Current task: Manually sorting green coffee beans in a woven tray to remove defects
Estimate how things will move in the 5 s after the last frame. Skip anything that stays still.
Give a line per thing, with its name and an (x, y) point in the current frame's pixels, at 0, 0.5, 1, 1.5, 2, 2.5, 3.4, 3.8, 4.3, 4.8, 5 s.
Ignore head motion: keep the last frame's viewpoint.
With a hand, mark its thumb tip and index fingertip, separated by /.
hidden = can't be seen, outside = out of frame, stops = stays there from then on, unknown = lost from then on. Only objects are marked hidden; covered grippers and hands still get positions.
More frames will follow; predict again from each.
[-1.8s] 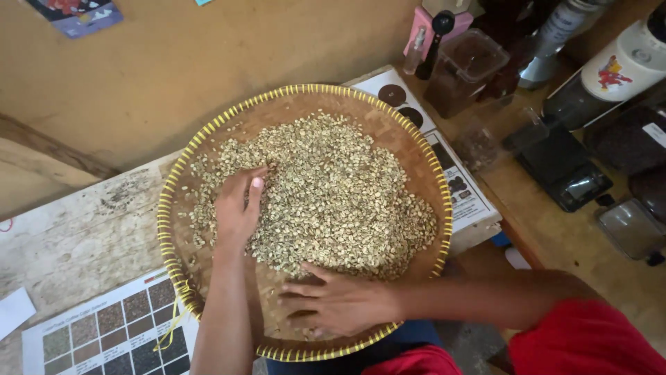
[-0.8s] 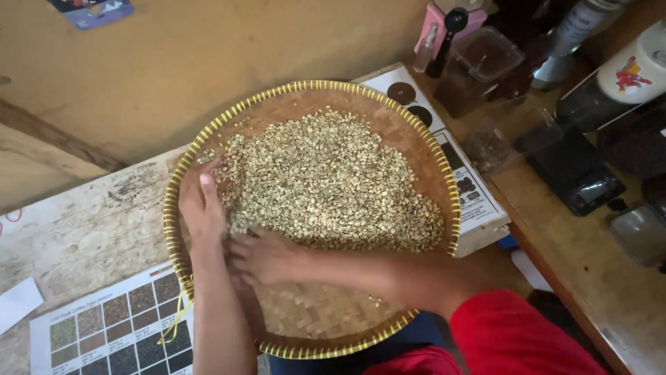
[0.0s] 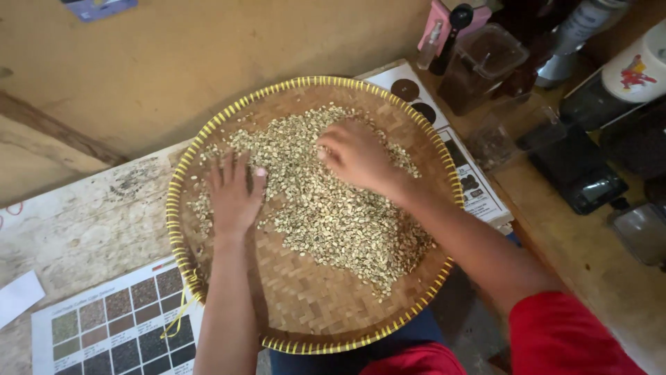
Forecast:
left hand: (267, 174)/(250, 154) (286, 176)/(292, 159) (263, 169)/(265, 155) (267, 169)/(267, 156) stops
right hand: (317, 158)/(317, 146) (320, 188)/(311, 177) (364, 275)/(339, 243) (367, 197)/(372, 163) (382, 172)/(385, 148) (386, 151)/(381, 140) (380, 169)/(380, 170) (410, 150)/(405, 148) (365, 157)/(356, 155) stops

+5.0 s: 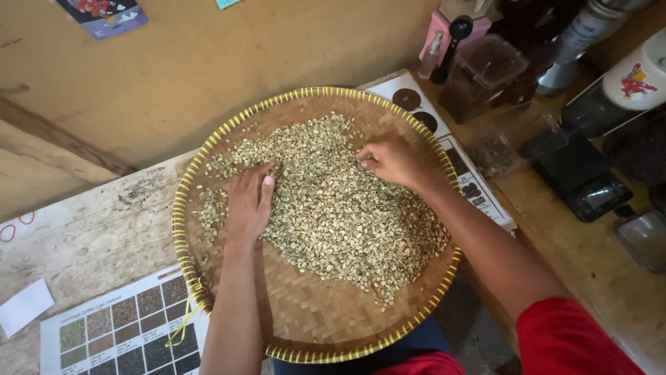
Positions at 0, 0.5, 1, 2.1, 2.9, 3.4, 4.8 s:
left hand: (270, 179)/(274, 166) (273, 178)/(276, 165) (268, 179)/(274, 165) (271, 180)/(275, 167) (272, 179)/(275, 166) (270, 178)/(275, 165) (324, 201)/(330, 181)
right hand: (367, 169)/(362, 160) (350, 167)/(348, 164) (369, 139)/(365, 143) (344, 177)/(339, 174) (347, 155)/(344, 156) (352, 163)/(346, 158) (381, 183)/(377, 182)

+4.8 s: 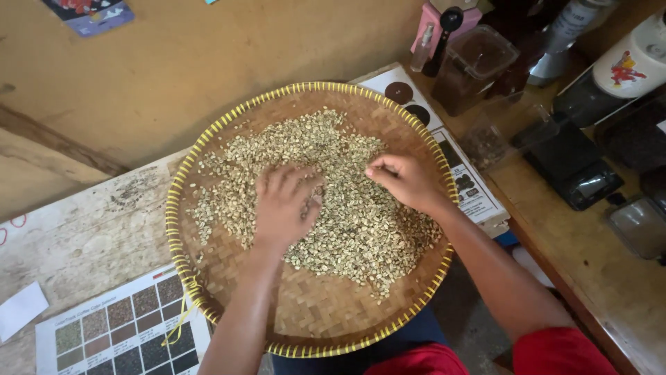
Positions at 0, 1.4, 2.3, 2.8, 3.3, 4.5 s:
left hand: (317, 197)/(323, 177) (290, 181)/(287, 163) stops
right hand: (374, 177)/(370, 176) (338, 238)/(330, 239) (330, 246)/(328, 251) (332, 248)/(324, 251) (342, 224)/(341, 228) (376, 256)/(376, 260)

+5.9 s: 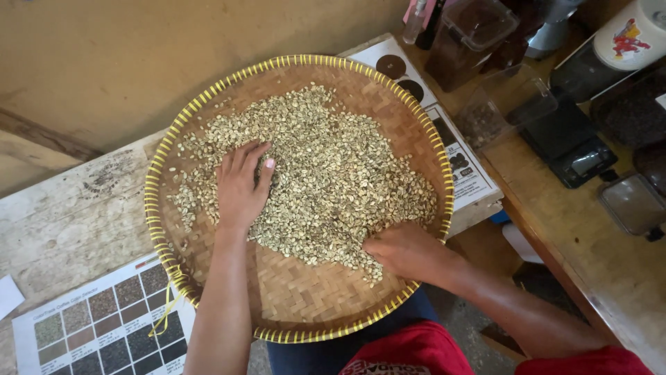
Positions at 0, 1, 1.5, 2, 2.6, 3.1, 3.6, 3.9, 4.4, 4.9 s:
left hand: (272, 162)/(272, 145) (274, 162)/(273, 146) (271, 163)/(271, 147) (269, 162)/(269, 148) (223, 157)/(229, 144) (202, 157)/(212, 145) (203, 154)/(213, 151) (221, 154)/(223, 145) (229, 156)/(220, 137) (280, 172)/(274, 146)
right hand: (378, 257)/(377, 257) (393, 215)/(386, 217) (523, 52)/(510, 60) (421, 142)/(423, 124) (313, 192)/(297, 178) (234, 274)/(230, 250) (263, 189)/(265, 160) (308, 145)/(305, 133) (305, 178)/(300, 156) (357, 146)/(357, 119)

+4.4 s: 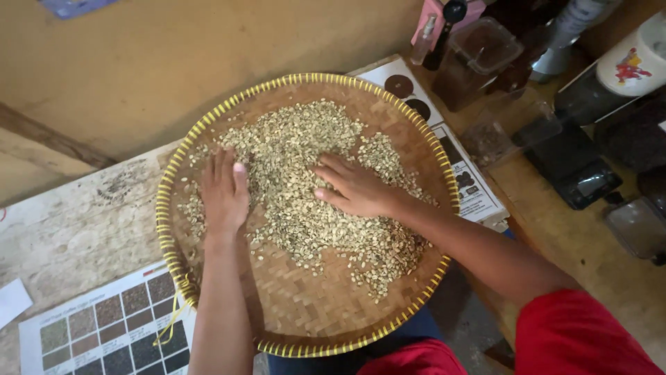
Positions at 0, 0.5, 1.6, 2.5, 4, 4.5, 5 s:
left hand: (241, 167)/(232, 149) (290, 184)/(285, 158) (250, 167)/(261, 157) stops
right hand: (314, 190)/(309, 169) (366, 161)/(366, 135) (375, 240)/(373, 237) (383, 225)/(377, 223) (347, 222)/(346, 233) (303, 257)/(298, 261) (303, 253)/(295, 251)

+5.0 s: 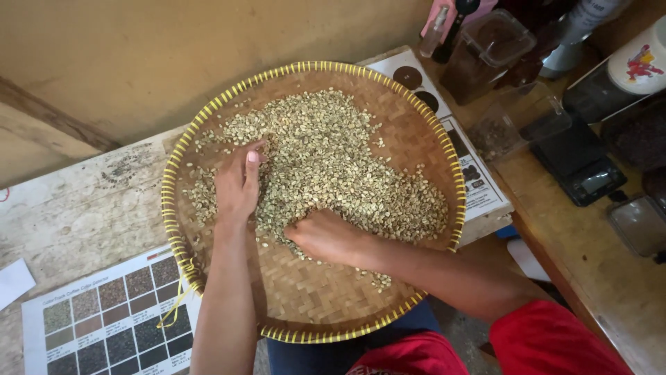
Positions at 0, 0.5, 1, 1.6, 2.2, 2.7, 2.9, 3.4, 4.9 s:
left hand: (254, 154)/(267, 142) (254, 153)/(267, 142) (255, 152)/(268, 143) (259, 159)/(268, 147) (251, 159)/(266, 147) (230, 156)/(249, 142) (215, 157)/(235, 141) (185, 162)/(210, 142) (223, 157)/(240, 143)
right hand: (307, 243)/(299, 241) (297, 211)/(295, 227) (358, 216)/(357, 221) (539, 99)/(533, 98) (399, 201)/(388, 174) (303, 260)/(295, 248) (294, 215)/(283, 208) (222, 234)/(221, 224) (325, 180)/(320, 159)

